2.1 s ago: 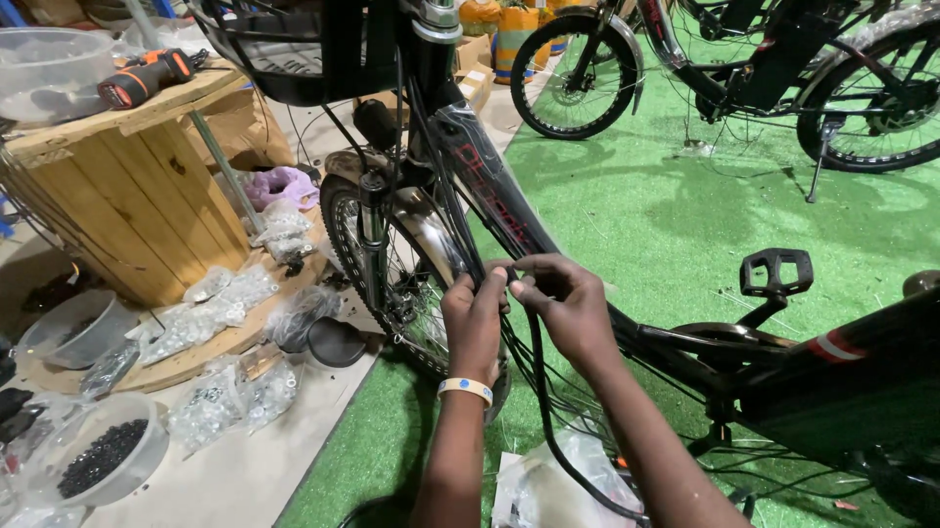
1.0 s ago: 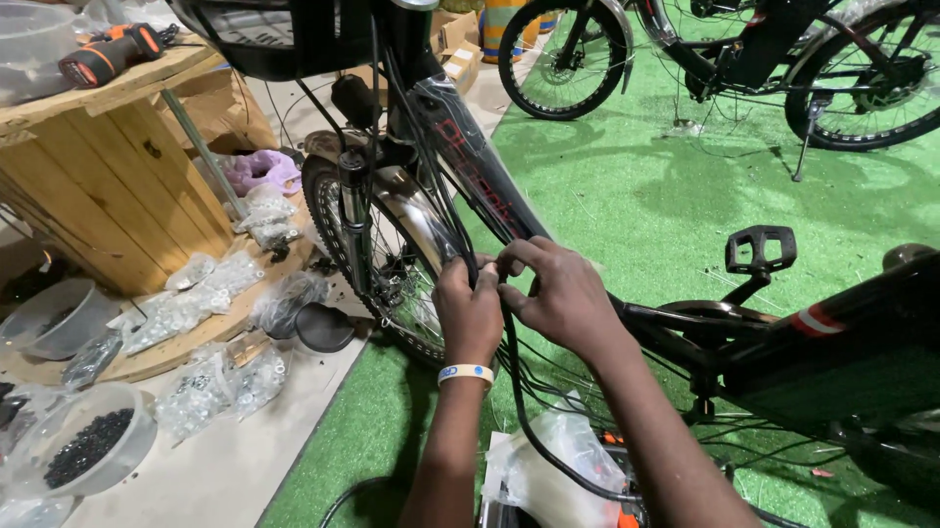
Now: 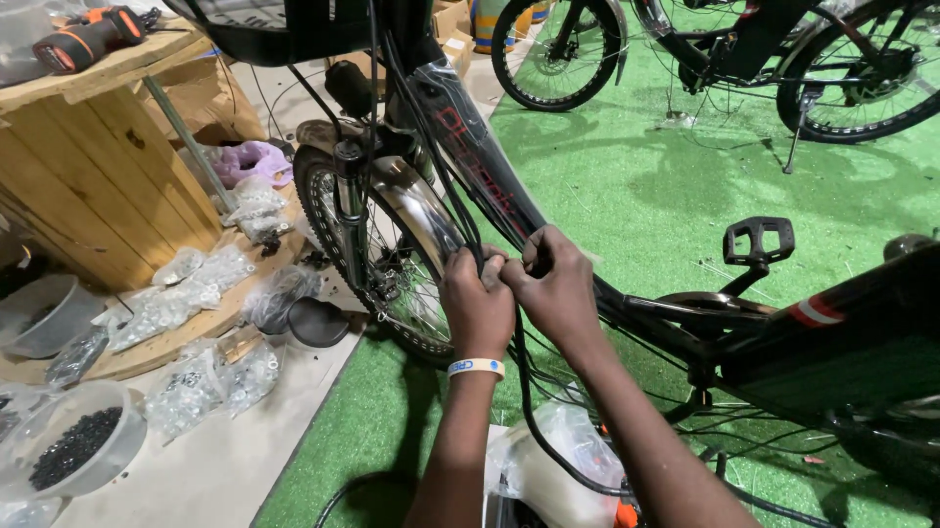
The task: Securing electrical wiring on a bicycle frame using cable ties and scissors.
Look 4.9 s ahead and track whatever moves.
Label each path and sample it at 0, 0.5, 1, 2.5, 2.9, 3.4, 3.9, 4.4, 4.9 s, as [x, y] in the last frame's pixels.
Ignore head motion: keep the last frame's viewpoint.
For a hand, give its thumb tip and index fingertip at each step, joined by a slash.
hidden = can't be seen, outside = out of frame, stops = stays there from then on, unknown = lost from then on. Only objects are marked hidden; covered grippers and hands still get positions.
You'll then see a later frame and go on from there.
black spiral cable wrap: [529, 414] [533, 407] [537, 408] [547, 418] [554, 420] [535, 418] [551, 417] [554, 416] [559, 421]
bundle of black bicycle wires: [472, 239] [476, 237] [478, 237] [476, 256] [472, 256] [473, 257] [477, 261] [493, 251] [498, 250]
left hand: [488, 260]/[493, 262] [496, 257]/[500, 259] [501, 257]/[506, 256] [505, 268]/[504, 272] [508, 269]/[512, 274] [507, 273]/[512, 277] [479, 268]/[487, 263] [496, 278]/[492, 274] [499, 277]/[503, 272]
right hand: [512, 260]/[527, 260] [518, 256]/[517, 258] [520, 257]/[518, 254] [531, 276]/[527, 256] [526, 271]/[523, 256] [527, 282]/[524, 270] [533, 276]/[532, 263] [517, 278]/[516, 262] [515, 278]/[510, 264]

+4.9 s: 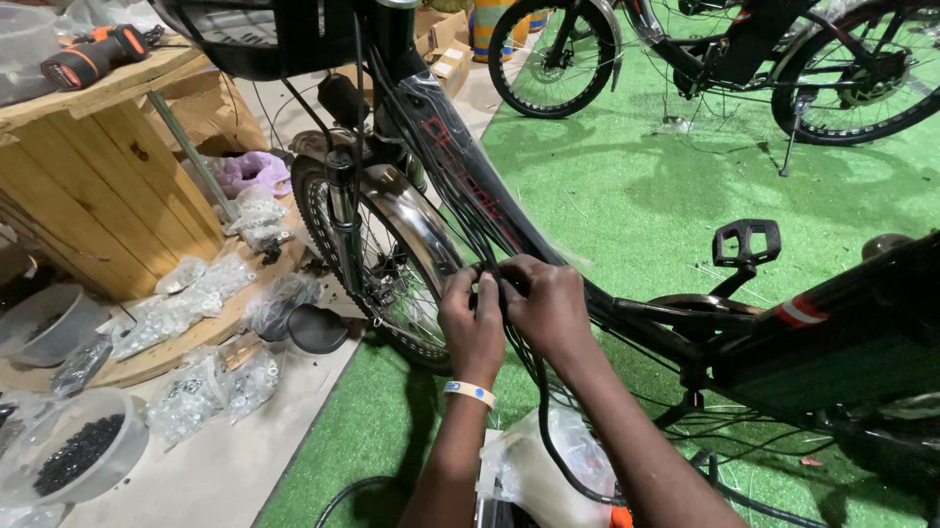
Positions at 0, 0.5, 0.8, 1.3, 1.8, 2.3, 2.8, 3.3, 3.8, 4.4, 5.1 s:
black spiral cable wrap: [543, 418] [534, 414] [538, 415] [547, 423] [545, 430] [546, 433] [543, 428] [535, 426] [534, 432] [542, 433] [558, 436]
bundle of black bicycle wires: [483, 252] [473, 254] [468, 256] [466, 263] [459, 260] [463, 258] [469, 258] [471, 256] [476, 257] stops
left hand: [484, 279]/[489, 274] [468, 275]/[472, 270] [465, 279]/[471, 275] [470, 284]/[482, 283] [457, 283]/[469, 287] [464, 278]/[478, 292] [465, 274]/[479, 280] [466, 270]/[476, 277] [467, 269]/[475, 280] [466, 272]/[479, 275] [483, 280]/[478, 280]
right hand: [500, 279]/[495, 266] [499, 276]/[491, 270] [499, 279]/[487, 270] [490, 290]/[485, 277] [488, 282]/[480, 276] [492, 278]/[485, 273] [495, 278]/[489, 274] [499, 283]/[497, 273] [500, 296]/[501, 291] [510, 301]/[502, 297] [515, 293]/[495, 275]

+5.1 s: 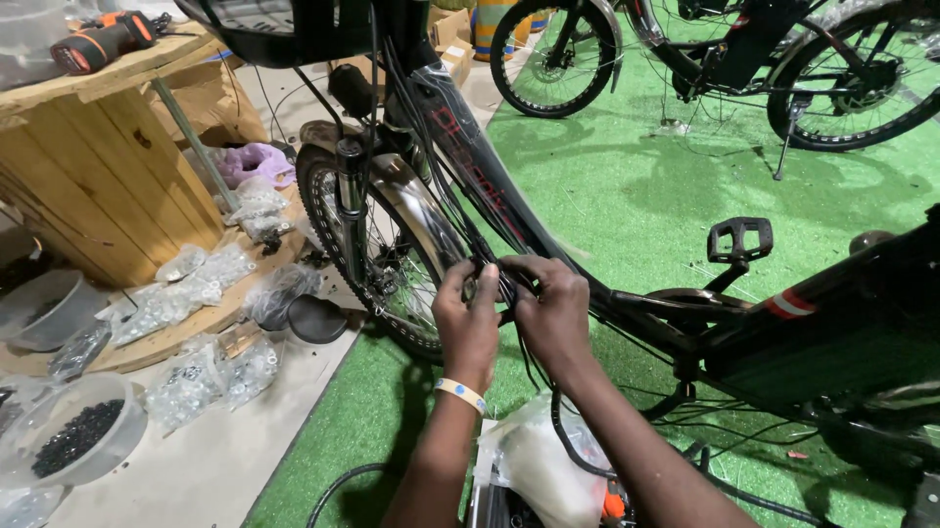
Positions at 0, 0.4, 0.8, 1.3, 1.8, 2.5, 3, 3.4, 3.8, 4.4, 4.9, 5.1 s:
black spiral cable wrap: [557, 418] [556, 411] [555, 405] [551, 378] [540, 373] [535, 372] [535, 381] [543, 389] [533, 380] [555, 394] [522, 415] [513, 406]
bundle of black bicycle wires: [482, 252] [481, 256] [488, 256] [490, 257] [478, 261] [473, 263] [471, 262] [480, 260] [464, 262] [456, 259] [448, 255] [441, 243]
left hand: [487, 268]/[482, 269] [481, 277]/[485, 276] [501, 291]/[489, 266] [498, 280]/[497, 267] [473, 280]/[480, 278] [479, 282]/[486, 277] [465, 279]/[471, 272] [488, 282]/[484, 282] [471, 284]/[472, 283] [465, 278]/[465, 271] [433, 265]/[449, 266] [432, 259]/[449, 255]
right hand: [518, 281]/[500, 263] [504, 272]/[503, 265] [505, 271]/[501, 263] [513, 271]/[496, 262] [501, 273]/[491, 267] [494, 270]/[489, 265] [499, 280]/[490, 270] [505, 277]/[498, 270] [495, 287]/[483, 269] [497, 267]/[490, 270] [475, 278]/[472, 277] [470, 282]/[470, 275]

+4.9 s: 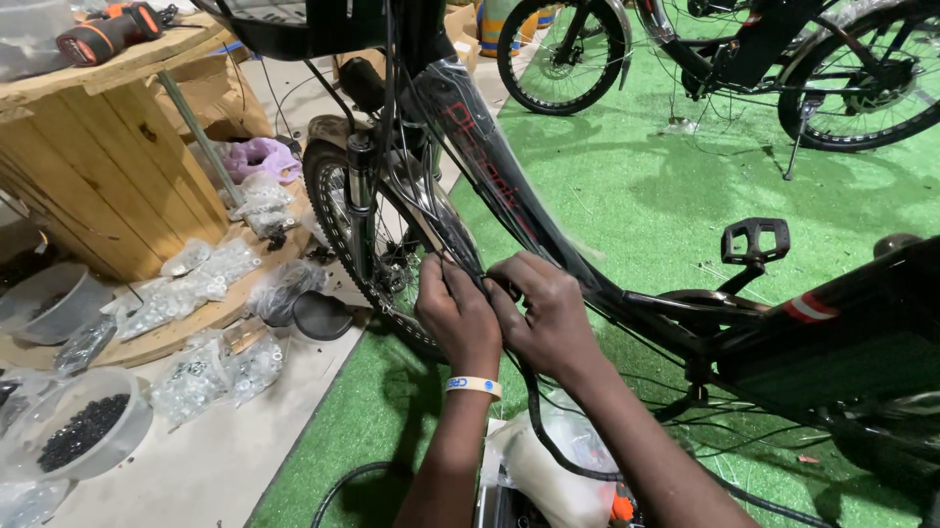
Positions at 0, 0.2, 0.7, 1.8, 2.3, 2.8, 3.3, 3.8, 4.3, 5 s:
black spiral cable wrap: [536, 422] [527, 413] [537, 396] [540, 396] [535, 402] [537, 401] [551, 404] [543, 404] [554, 402] [560, 397]
bundle of black bicycle wires: [461, 257] [454, 245] [461, 223] [475, 229] [476, 238] [475, 241] [485, 246] [465, 259] [463, 266] [483, 264]
left hand: [445, 266]/[460, 268] [444, 260]/[461, 256] [472, 255]/[474, 243] [485, 250]/[481, 238] [476, 255]/[478, 244] [470, 249]/[473, 241] [479, 262]/[474, 244] [472, 273]/[468, 267] [480, 290]/[469, 284] [483, 275]/[497, 287]
right hand: [489, 281]/[486, 280] [484, 285]/[484, 278] [479, 241]/[486, 227] [492, 244]/[473, 212] [490, 243]/[478, 214] [497, 288]/[499, 267] [510, 271]/[505, 269] [491, 276]/[487, 273] [489, 286]/[482, 278] [510, 284]/[507, 277]

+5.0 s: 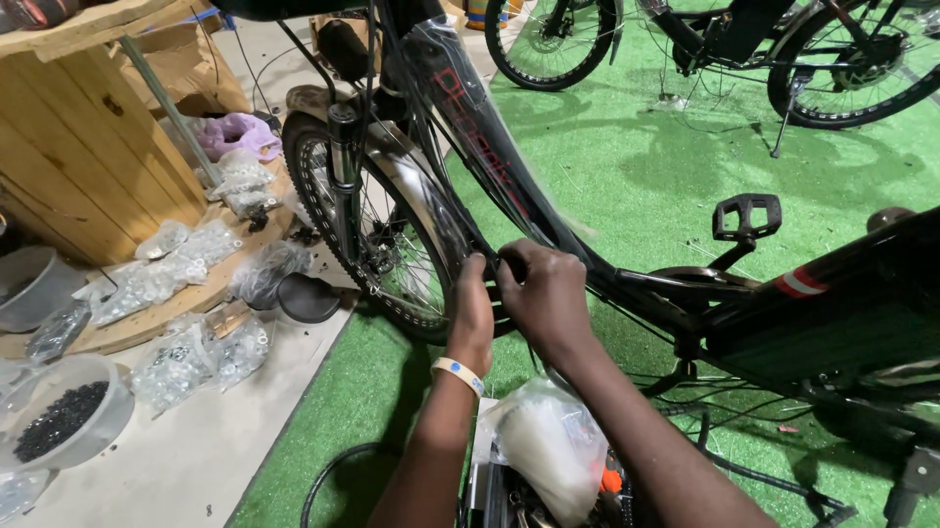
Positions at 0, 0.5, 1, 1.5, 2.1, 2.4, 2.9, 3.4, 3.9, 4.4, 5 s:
black spiral cable wrap: [555, 375] [562, 343] [666, 395] [699, 377] [642, 267] [655, 188] [715, 240] [611, 347] [643, 384] [570, 307] [574, 372]
bundle of black bicycle wires: [476, 242] [465, 244] [534, 311] stops
clear bag of white cable ties: [551, 444] [551, 444] [569, 449] [538, 439] stops
left hand: [475, 253]/[490, 265] [473, 250]/[512, 282] [574, 414]/[570, 424] [629, 461]/[626, 457] [571, 243]/[580, 250] [594, 166]/[608, 168] [613, 319]/[632, 307] [567, 326]/[580, 338] [516, 291]/[533, 303] [500, 291]/[502, 291] [505, 237]/[489, 229]
right hand: [504, 263]/[501, 256] [642, 211]/[639, 194] [655, 368]/[652, 361] [713, 378]/[719, 351] [684, 337]/[699, 354] [656, 346]/[639, 313] [764, 133]/[731, 163] [623, 248]/[626, 283] [629, 306]/[620, 254] [576, 299]/[569, 260] [495, 278]/[506, 235]

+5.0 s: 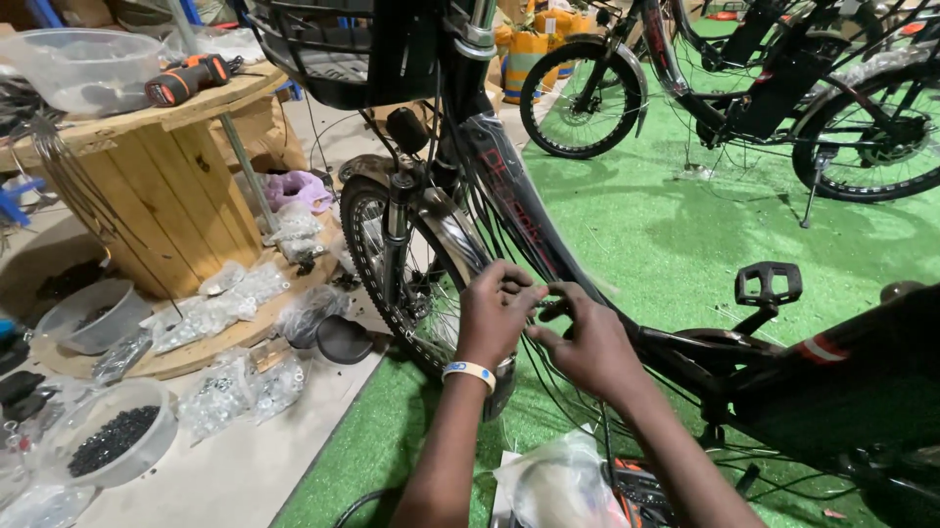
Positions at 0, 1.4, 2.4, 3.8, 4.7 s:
black spiral cable wrap: [605, 418] [614, 428] [547, 395] [573, 395] [576, 383]
bundle of black bicycle wires: [492, 235] [507, 249] [471, 242] [492, 238] [490, 268]
left hand: [544, 290]/[530, 282] [476, 191]/[499, 203] [455, 192]/[473, 205] [471, 191]/[477, 194] [463, 205]/[455, 189]
right hand: [533, 326]/[544, 288] [556, 291]/[561, 272] [540, 282]/[554, 278] [530, 303]/[532, 289] [563, 269]/[562, 276]

